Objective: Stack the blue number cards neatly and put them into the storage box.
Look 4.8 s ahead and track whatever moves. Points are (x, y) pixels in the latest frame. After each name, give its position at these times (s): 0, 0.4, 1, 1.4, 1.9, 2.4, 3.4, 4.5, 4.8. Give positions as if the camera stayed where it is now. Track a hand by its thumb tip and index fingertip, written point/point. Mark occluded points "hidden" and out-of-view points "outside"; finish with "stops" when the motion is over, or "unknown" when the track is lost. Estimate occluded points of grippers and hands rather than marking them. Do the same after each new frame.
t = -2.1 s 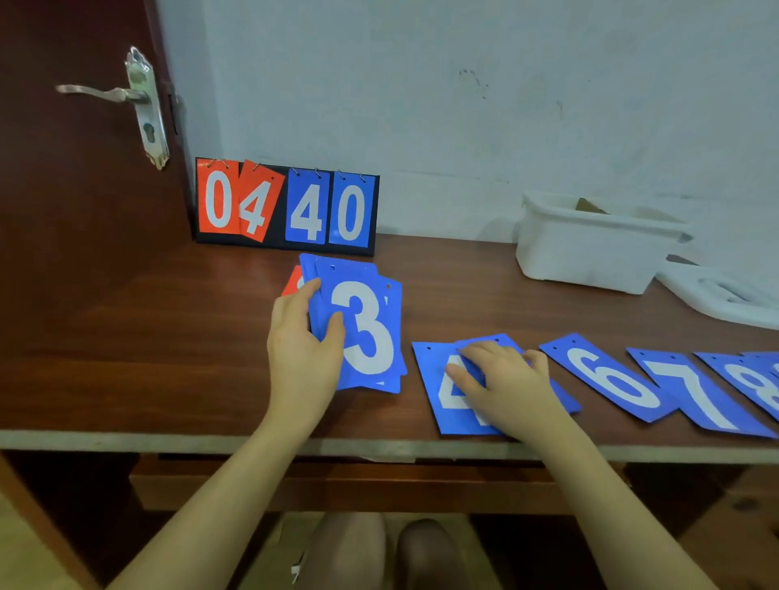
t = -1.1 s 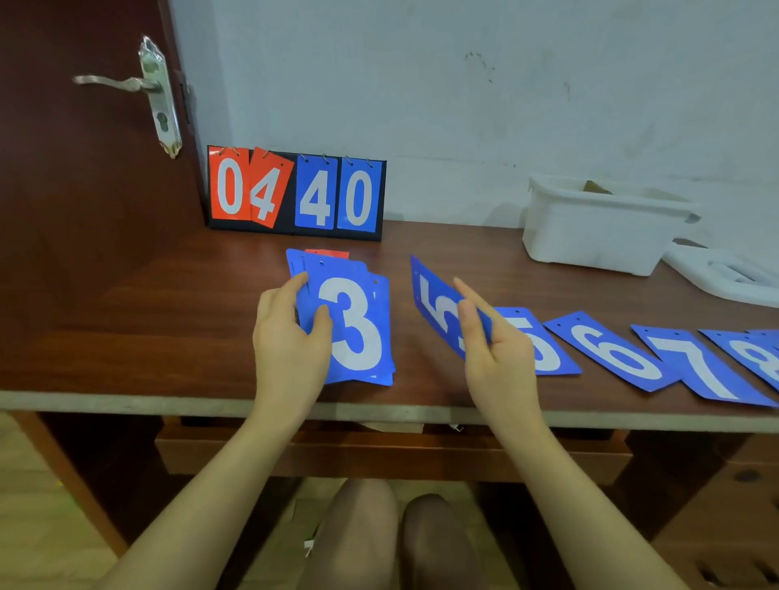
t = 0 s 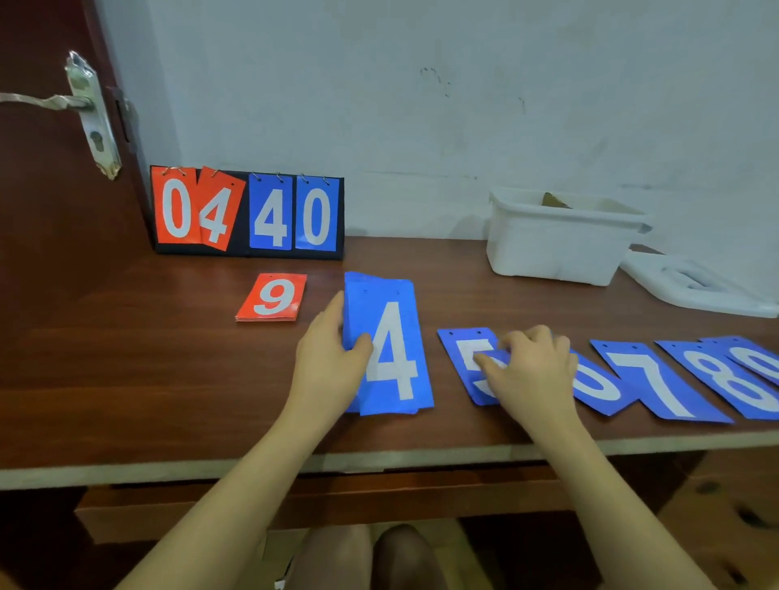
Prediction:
stack of blue number cards: (380, 343) (384, 342) (437, 329) (487, 320) (452, 315) (516, 309) (578, 314) (565, 314) (566, 316)
blue number 5 card: (475, 364) (459, 351) (456, 320) (507, 316) (472, 309) hidden hidden hidden hidden
blue number 6 card: (590, 382) (590, 382) (590, 382) (557, 363) (543, 320) (549, 306) hidden hidden hidden
blue number 7 card: (656, 381) (656, 381) (656, 381) (656, 381) (656, 381) (656, 381) (599, 319) (571, 314) (571, 317)
blue number 8 card: (723, 378) (723, 378) (723, 378) (723, 378) (723, 378) (723, 378) (723, 378) (635, 360) (638, 361)
left hand: (364, 329)/(356, 285) (367, 323)/(357, 289) (424, 314)/(411, 285) (465, 304)/(456, 267) (429, 301)/(421, 269) (501, 297)/(489, 262) (549, 298)/(536, 260) stops
right hand: (479, 352)/(503, 347) (444, 366)/(477, 344) (466, 318)/(477, 297) (529, 356)/(566, 353) (567, 308)/(571, 302) (587, 306)/(587, 317) (633, 302)/(654, 290) (637, 345)/(652, 337) (632, 355)/(665, 350)

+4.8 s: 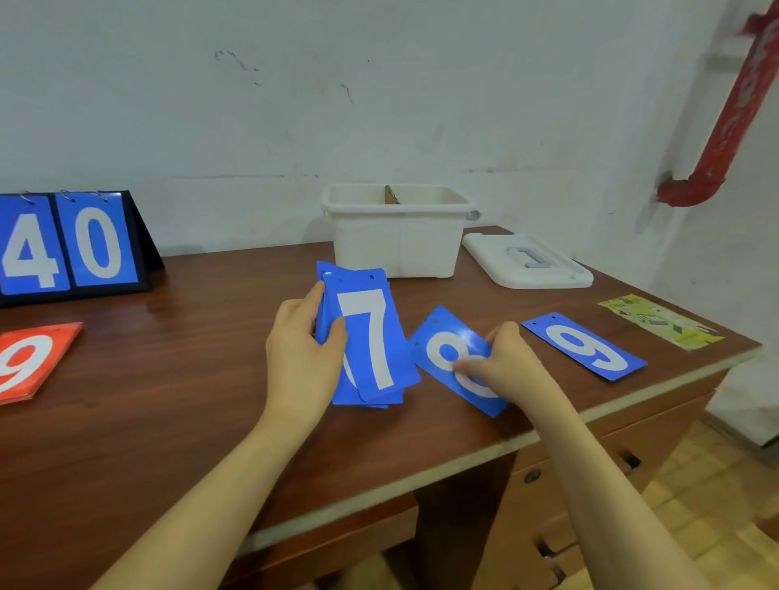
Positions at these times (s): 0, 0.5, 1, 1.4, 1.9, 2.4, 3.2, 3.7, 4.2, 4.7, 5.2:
stack of blue number cards: (364, 336) (387, 329) (430, 320) (367, 328) (314, 322) (288, 325) (293, 363) (295, 347) (300, 349) (282, 346) (283, 254)
blue number 8 card: (460, 361) (391, 326) (432, 319) (368, 326) (317, 319) hidden hidden hidden hidden hidden hidden
blue number 9 card: (584, 347) (584, 347) (568, 339) (453, 350) (403, 307) (295, 334) (295, 365) (298, 347) (301, 349) (283, 345) (285, 256)
left hand: (335, 315)/(320, 271) (368, 312)/(368, 272) (409, 302)/(408, 262) (345, 311)/(341, 268) (293, 306)/(294, 261) (268, 305)/(252, 250) (279, 315)/(263, 318) (289, 332)/(265, 307) (252, 300)/(261, 320) (242, 326)/(254, 332) (267, 249)/(280, 229)
right hand: (449, 359)/(482, 345) (414, 313)/(426, 321) (522, 330)/(533, 335) (437, 348)/(477, 335) (425, 301)/(432, 297) (323, 316)/(352, 303) (346, 294)/(349, 329) (366, 288)/(357, 321) (352, 302)/(347, 319) (325, 319)/(330, 296) (307, 234)/(328, 207)

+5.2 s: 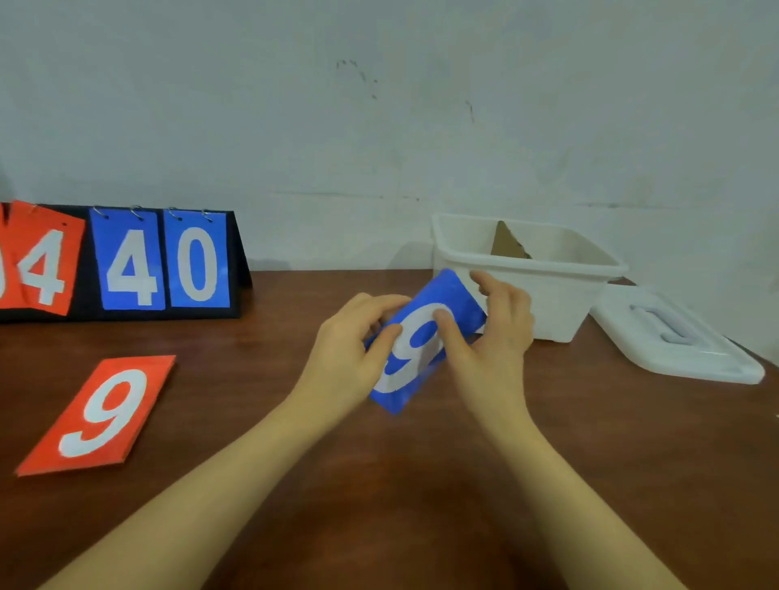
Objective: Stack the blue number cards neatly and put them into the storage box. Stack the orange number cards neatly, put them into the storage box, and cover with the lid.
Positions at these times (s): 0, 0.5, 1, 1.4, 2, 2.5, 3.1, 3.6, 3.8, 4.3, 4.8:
stack of blue number cards: (420, 339) (427, 256) (376, 280) (351, 264) (451, 282) (439, 320) (428, 322) stops
blue number 9 card: (420, 339) (430, 277) (375, 305) (353, 293) (450, 308) (435, 347) (413, 350) stops
stack of orange number cards: (101, 412) (101, 412) (101, 412) (101, 412) (101, 412) (101, 412) (101, 412) (118, 410) (124, 414) stops
white plastic storage box: (523, 276) (523, 276) (508, 276) (500, 299) (479, 313) stops
left hand: (395, 324)/(413, 300) (398, 232)/(405, 218) (354, 244)/(351, 243) (323, 223)/(318, 218) (429, 246)/(415, 235) (419, 313)/(409, 295) (330, 236)/(324, 224) (82, 406)/(78, 368) (87, 413)/(95, 373) (88, 409)/(104, 377) (94, 403)/(89, 355)
right hand: (441, 307)/(467, 273) (460, 219)/(466, 210) (465, 288)/(459, 280) (412, 305)/(416, 298) (478, 245)/(480, 234) (471, 275)/(466, 272) (379, 221)/(373, 231) (124, 381)/(176, 371) (100, 409)/(176, 381) (114, 419)/(155, 386) (125, 388)/(144, 378)

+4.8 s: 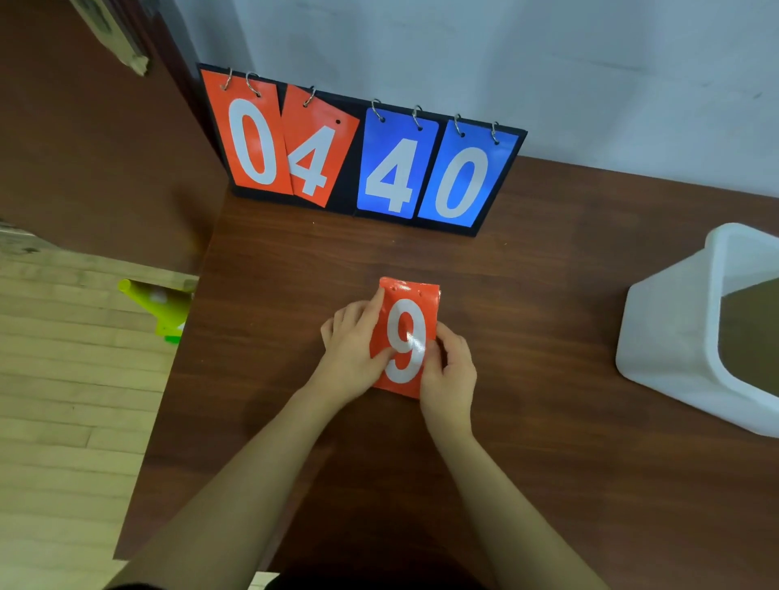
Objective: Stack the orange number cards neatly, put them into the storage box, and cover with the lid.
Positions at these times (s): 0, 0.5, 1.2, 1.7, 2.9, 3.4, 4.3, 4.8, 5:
stack of orange number cards: (407, 337) (542, 292) outside outside (749, 362) stops
left hand: (400, 340)/(378, 284) (544, 285)/(523, 205) outside outside outside outside outside outside outside
right hand: (425, 338)/(427, 321) (580, 299)/(605, 263) outside outside outside outside outside outside outside

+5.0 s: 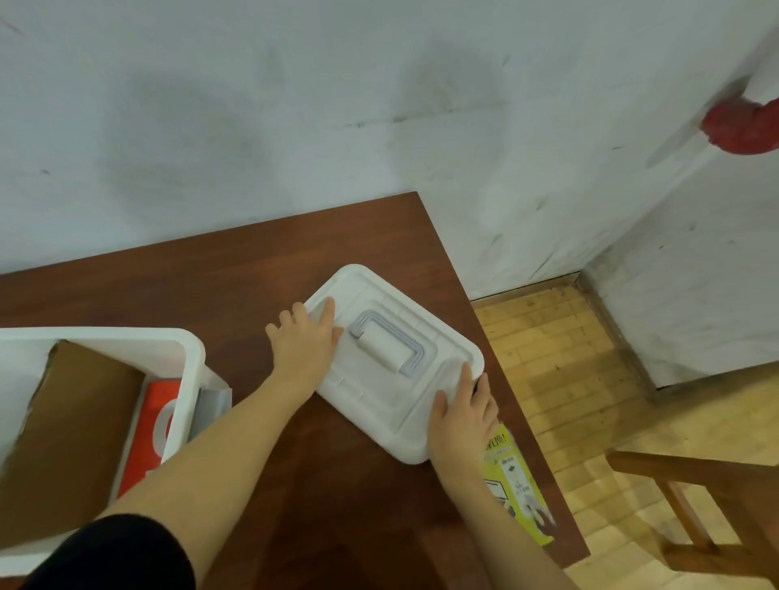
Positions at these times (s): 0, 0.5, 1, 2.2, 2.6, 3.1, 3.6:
white plastic storage box: (79, 438) (79, 438) (79, 438) (79, 438) (89, 515) (103, 497) (103, 497)
white box lid with grey handle: (385, 359) (316, 301) (12, 425) (29, 442) (36, 434) (53, 420) (48, 422)
left hand: (336, 325)/(325, 295) (227, 284)/(192, 240) outside outside outside outside outside
right hand: (442, 392)/(469, 362) (393, 329)/(415, 283) (85, 415)/(114, 353) (118, 431)/(141, 376) (125, 423)/(155, 368) (145, 394)/(171, 345) (141, 391)/(161, 339)

